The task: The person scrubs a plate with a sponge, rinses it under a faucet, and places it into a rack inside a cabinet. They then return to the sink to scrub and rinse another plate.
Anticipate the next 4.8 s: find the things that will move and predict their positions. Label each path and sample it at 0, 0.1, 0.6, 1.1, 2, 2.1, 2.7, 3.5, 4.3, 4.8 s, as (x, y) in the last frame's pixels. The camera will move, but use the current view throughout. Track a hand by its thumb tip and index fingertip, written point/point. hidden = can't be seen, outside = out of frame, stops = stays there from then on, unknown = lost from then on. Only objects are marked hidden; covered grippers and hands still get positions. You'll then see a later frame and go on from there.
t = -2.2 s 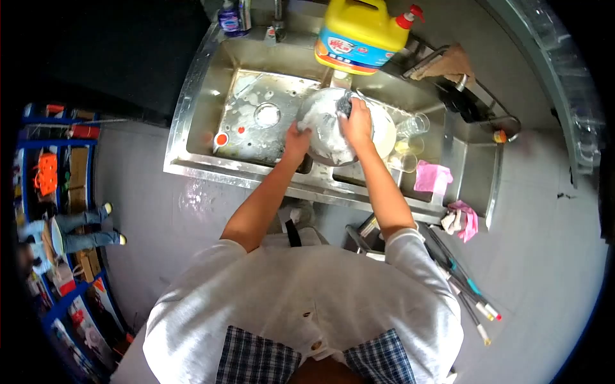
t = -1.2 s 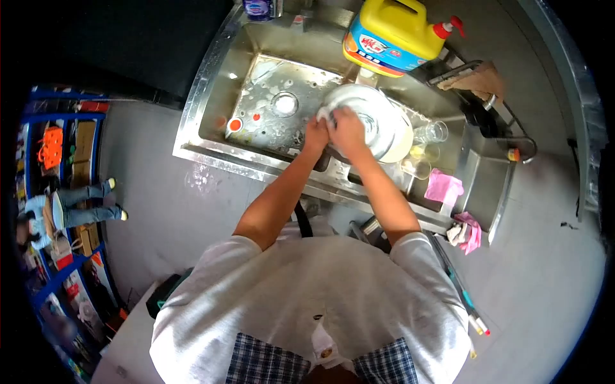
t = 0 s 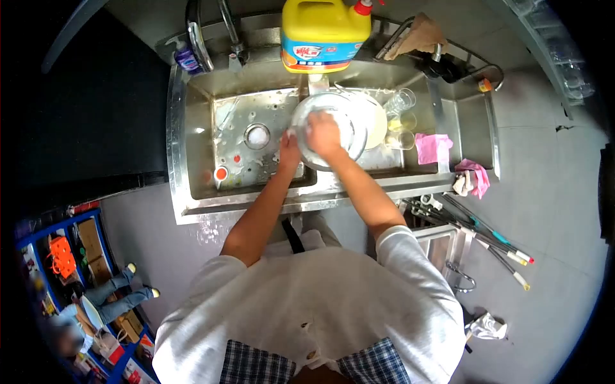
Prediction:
gray scouring sponge: (311, 120) (304, 148) (316, 148) (332, 144) (299, 119) (310, 108) (315, 98) (339, 122) (324, 152) (292, 147)
left hand: (296, 125)/(290, 121) (293, 133)/(288, 128) (292, 131)/(293, 127) (294, 130)/(294, 125) (285, 131)/(299, 126) (287, 133)/(295, 130) (294, 143)/(291, 132) (293, 142)/(288, 130) (292, 138)/(295, 134) (279, 136)/(289, 131)
right hand: (310, 128)/(313, 121) (306, 153)/(305, 144) (321, 162)/(322, 153) (334, 151)/(335, 144) (298, 123)/(303, 116) (307, 117)/(313, 109) (311, 113)/(316, 102) (343, 134)/(338, 127) (321, 163)/(325, 153) (292, 155)/(296, 146)

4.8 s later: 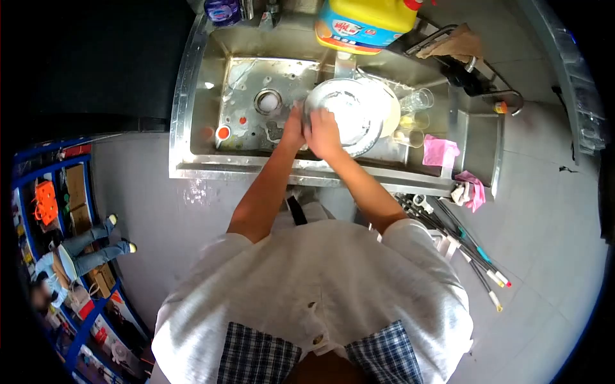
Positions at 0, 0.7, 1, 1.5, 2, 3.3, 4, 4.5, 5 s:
round stainless steel plate: (343, 117) (344, 116) (344, 114) (347, 116) (348, 120) (272, 101) (279, 96) (298, 60) (273, 90)
gray scouring sponge: (308, 118) (356, 109) (349, 123) (325, 120) hidden (256, 38) (270, 41) (303, 113) (332, 102)
left hand: (297, 104)/(307, 101) (323, 119)/(314, 106) (325, 118)/(313, 105) (318, 108)/(312, 107) (320, 112)/(311, 103) (276, 103)/(302, 112) (289, 99)/(305, 101) (297, 95)/(314, 90) (301, 116)/(327, 119)
right hand: (307, 126)/(312, 117) (355, 117)/(360, 110) (348, 131)/(352, 120) (328, 128)/(328, 124) (332, 136)/(336, 135) (260, 53)/(267, 45) (270, 57)/(278, 52) (289, 113)/(298, 104) (326, 83)/(318, 69)

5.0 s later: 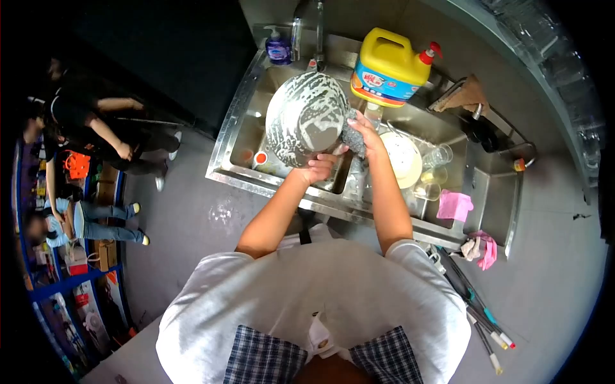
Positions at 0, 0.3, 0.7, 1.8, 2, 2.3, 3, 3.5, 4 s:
round stainless steel plate: (307, 119) (299, 127) (295, 143) (274, 124) (281, 134) (285, 131) (294, 113) (306, 118) (294, 109)
gray scouring sponge: (353, 137) (344, 140) (318, 93) (289, 111) (329, 118) (334, 132) hidden hidden hidden
left hand: (326, 143)/(345, 148) (264, 116)/(285, 115) (271, 139)/(276, 128) (256, 124)/(261, 122) (258, 130)/(264, 126) (252, 124)/(264, 125) (279, 114)/(282, 112) (282, 121)/(288, 119) (267, 108)/(274, 108)
right hand: (349, 120)/(346, 110) (338, 126)/(336, 117) (314, 95)/(319, 88) (288, 116)/(289, 110) (326, 116)/(332, 113) (335, 121)/(333, 125) (288, 111)/(292, 95) (281, 111)/(281, 100) (310, 106)/(317, 103)

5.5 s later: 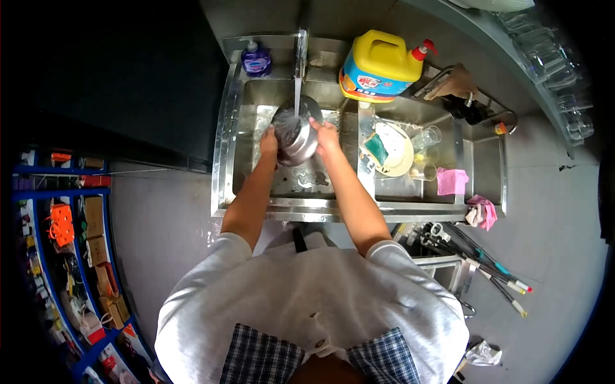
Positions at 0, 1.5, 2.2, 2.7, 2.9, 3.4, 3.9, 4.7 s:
round stainless steel plate: (296, 131) (297, 120) (294, 129) (285, 121) (282, 126) (302, 132) (300, 137) (300, 125)
left hand: (271, 126)/(277, 128) (263, 126)/(277, 122) (263, 132)/(277, 128) (273, 131)/(265, 116) (270, 139)/(263, 129) (319, 140)/(314, 125) (297, 124)/(289, 107) (284, 134)/(271, 129)
right hand: (311, 120)/(310, 120) (288, 148)/(283, 128) (305, 127)/(303, 109) (306, 125)/(305, 121) (301, 135)/(301, 132) (321, 137)/(319, 135) (322, 136)/(319, 137) (319, 131)/(320, 130)

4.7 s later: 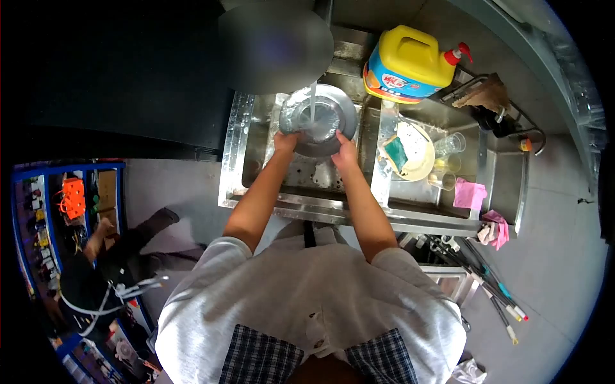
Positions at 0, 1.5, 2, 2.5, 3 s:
round stainless steel plate: (317, 120) (318, 127) (326, 124) (298, 129) (296, 122)
gray scouring sponge: hidden hidden (365, 106) (328, 122) hidden
left hand: (300, 128)/(287, 121) (291, 128)/(292, 131) (310, 132)/(308, 129) (282, 139)/(280, 138) (278, 130)/(273, 119)
right hand: (336, 130)/(337, 127) (317, 126)/(326, 104) (351, 124)/(369, 103) (322, 128)/(322, 120) (314, 82)/(323, 66)

